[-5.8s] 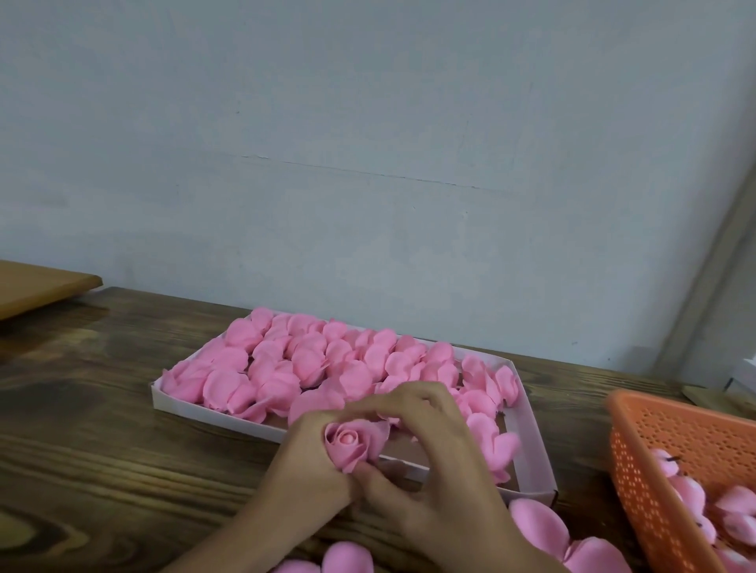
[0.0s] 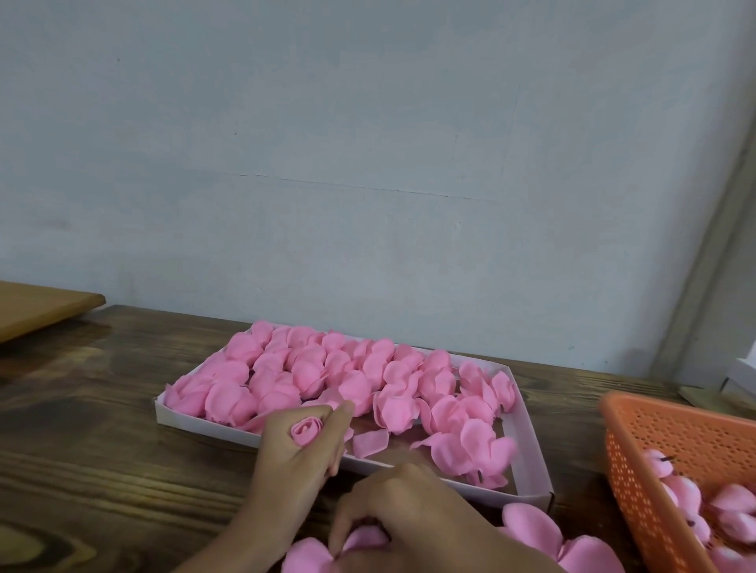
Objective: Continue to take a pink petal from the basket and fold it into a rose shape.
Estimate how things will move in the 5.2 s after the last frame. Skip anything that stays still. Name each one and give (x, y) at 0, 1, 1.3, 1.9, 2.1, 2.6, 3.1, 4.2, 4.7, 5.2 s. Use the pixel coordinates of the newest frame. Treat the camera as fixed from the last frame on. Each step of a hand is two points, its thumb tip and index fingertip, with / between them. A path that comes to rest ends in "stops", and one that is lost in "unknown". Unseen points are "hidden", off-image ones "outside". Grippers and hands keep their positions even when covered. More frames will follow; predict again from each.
pink foam rose bud: (307, 431) (324, 441) (319, 433) (322, 436) (321, 435) (329, 443) (311, 428) (291, 412) (300, 415) (294, 412)
pink five-lobed petal layer: hidden (350, 542) (346, 533) (340, 542) (336, 541) (344, 530) (362, 480) (368, 470) (386, 480) (401, 443)
pink five-lobed petal layer: (333, 554) (344, 546) (336, 537) (329, 545) (326, 543) (334, 534) (361, 484) (361, 485) (371, 494) (346, 527)
left hand: (346, 405)/(325, 470) (350, 434)/(321, 473) (355, 416)/(329, 456) (353, 414)/(317, 457) (351, 414)/(313, 453) (353, 431)/(316, 454) (367, 433)/(365, 436) (366, 434)/(304, 439) (363, 440)/(309, 442) (346, 398)/(305, 443)
right hand: (342, 548)/(335, 542) (334, 484)/(349, 467) (347, 496)/(356, 485) (347, 496)/(336, 472) (351, 493)/(345, 484) (355, 485)/(351, 479) (377, 444)/(395, 416) (376, 431)/(387, 460) (386, 432)/(396, 464) (421, 400)/(413, 421)

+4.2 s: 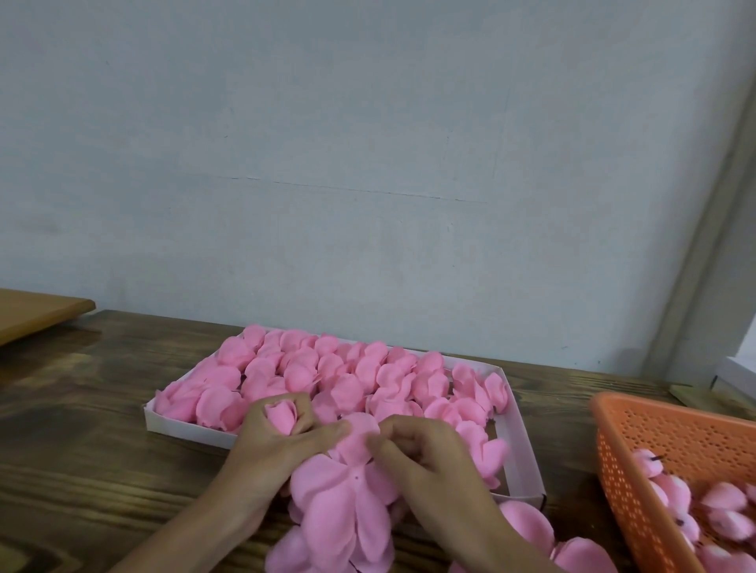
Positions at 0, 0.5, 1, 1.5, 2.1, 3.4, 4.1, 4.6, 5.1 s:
pink foam rose bud: (281, 417) (291, 420) (284, 417) (300, 431) (338, 448) (338, 440) (336, 442) (360, 431) (357, 441)
pink five-lobed petal layer: (359, 475) (377, 485) (393, 446) (363, 466) (369, 469) (361, 457) (359, 475) (344, 445) (333, 455)
pink five-lobed petal layer: (345, 494) (356, 501) (326, 545) stops
left hand: (357, 438)/(295, 444) (355, 445)/(300, 447) (337, 402)/(296, 448) (290, 368)/(294, 437) (342, 398)/(372, 395) (353, 412)/(379, 387) unknown
right hand: (367, 435)/(379, 464) (378, 436)/(387, 469) (413, 403)/(405, 424) (371, 437)/(382, 445) (369, 442)/(393, 447) (363, 426)/(357, 432) (346, 467)/(326, 433) (354, 449)/(350, 413) (351, 458)/(347, 423)

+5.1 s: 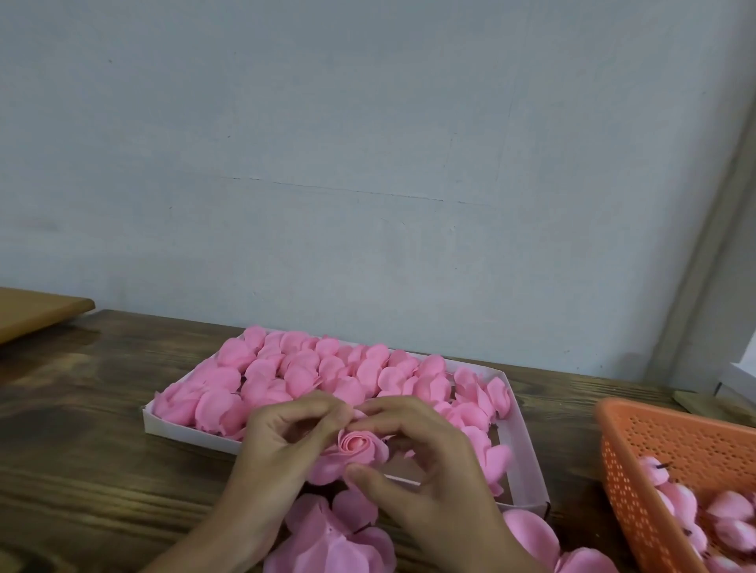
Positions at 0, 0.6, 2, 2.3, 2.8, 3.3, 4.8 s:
pink foam rose bud: (359, 447) (382, 420) (400, 403) (400, 406) (387, 412) (394, 409) (374, 426)
pink five-lobed petal layer: (334, 461) (357, 461) (363, 446) (364, 446) (358, 448) (362, 446) (356, 470)
left hand: (339, 401)/(356, 398) (347, 413)/(358, 384) (353, 420)/(358, 415) (362, 422)/(358, 416) (359, 439)/(356, 431) (358, 428)/(367, 425) (376, 442)/(368, 396)
right hand: (352, 464)/(349, 428) (367, 445)/(375, 402) (392, 416)/(395, 388) (388, 415)/(395, 390) (379, 434)/(383, 392) (385, 428)/(389, 395) (366, 445)/(390, 422)

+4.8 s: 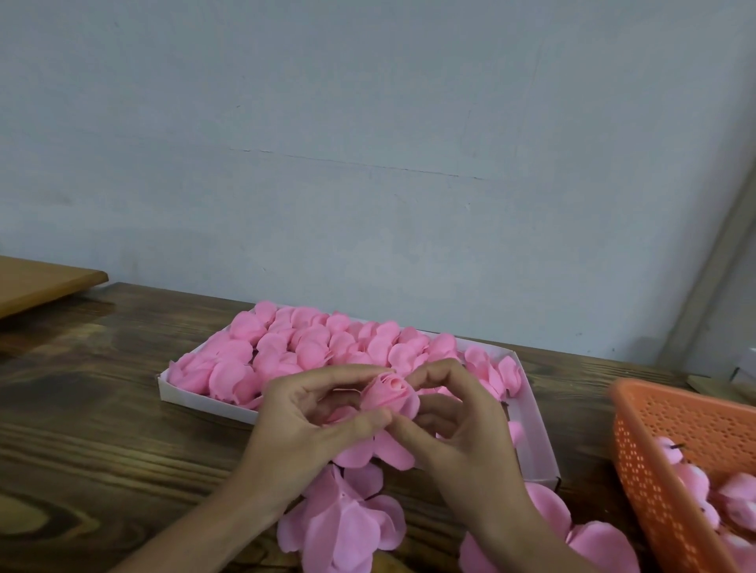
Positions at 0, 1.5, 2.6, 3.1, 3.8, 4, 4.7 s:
pink foam rose bud: (389, 396) (381, 403) (379, 406) (384, 404) (381, 406) (386, 403) (367, 413)
pink five-lobed petal layer: (371, 438) (376, 434) (365, 442) (365, 442) (353, 431) (362, 436) (366, 460)
left hand: (391, 411)/(383, 367) (383, 422)/(372, 369) (355, 386)/(364, 380) (356, 368)/(371, 379) (354, 387)/(356, 380) (357, 382)/(367, 390) (353, 370)/(408, 385)
right hand: (380, 415)/(406, 393) (380, 419)/(384, 397) (373, 421)/(371, 397) (379, 414)/(381, 383) (377, 409)/(377, 389) (378, 408)/(381, 389) (361, 425)/(386, 401)

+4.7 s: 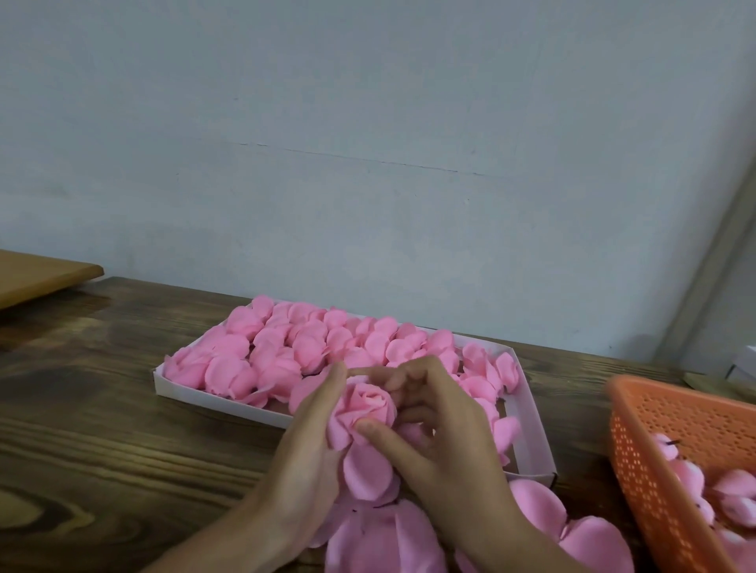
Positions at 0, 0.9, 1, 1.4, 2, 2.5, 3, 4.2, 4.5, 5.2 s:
pink foam rose bud: (364, 408) (335, 406) (338, 404) (354, 405) (372, 406) (359, 407) (359, 400) (341, 421) (335, 435) (329, 432)
pink five-lobed petal layer: (363, 455) (339, 443) (338, 439) (351, 426) (381, 424) (358, 425) (359, 412) (341, 432) (333, 445) (329, 442)
left hand: (350, 365)/(405, 380) (332, 350)/(369, 364) (326, 344)/(365, 366) (294, 349)/(383, 366) (363, 456)/(411, 392) (412, 440)/(402, 393) (378, 397)/(389, 382) (377, 482)/(408, 401) (378, 485)/(405, 423) (359, 471)/(394, 449)
right hand: (358, 419)/(383, 396) (360, 467)/(334, 453) (353, 448)/(336, 450) (345, 443)/(353, 435) (357, 441)/(384, 399) (373, 407)/(381, 396) (399, 421)/(396, 373) (362, 426)/(383, 382) (345, 443)/(354, 413) (364, 457)/(363, 442)

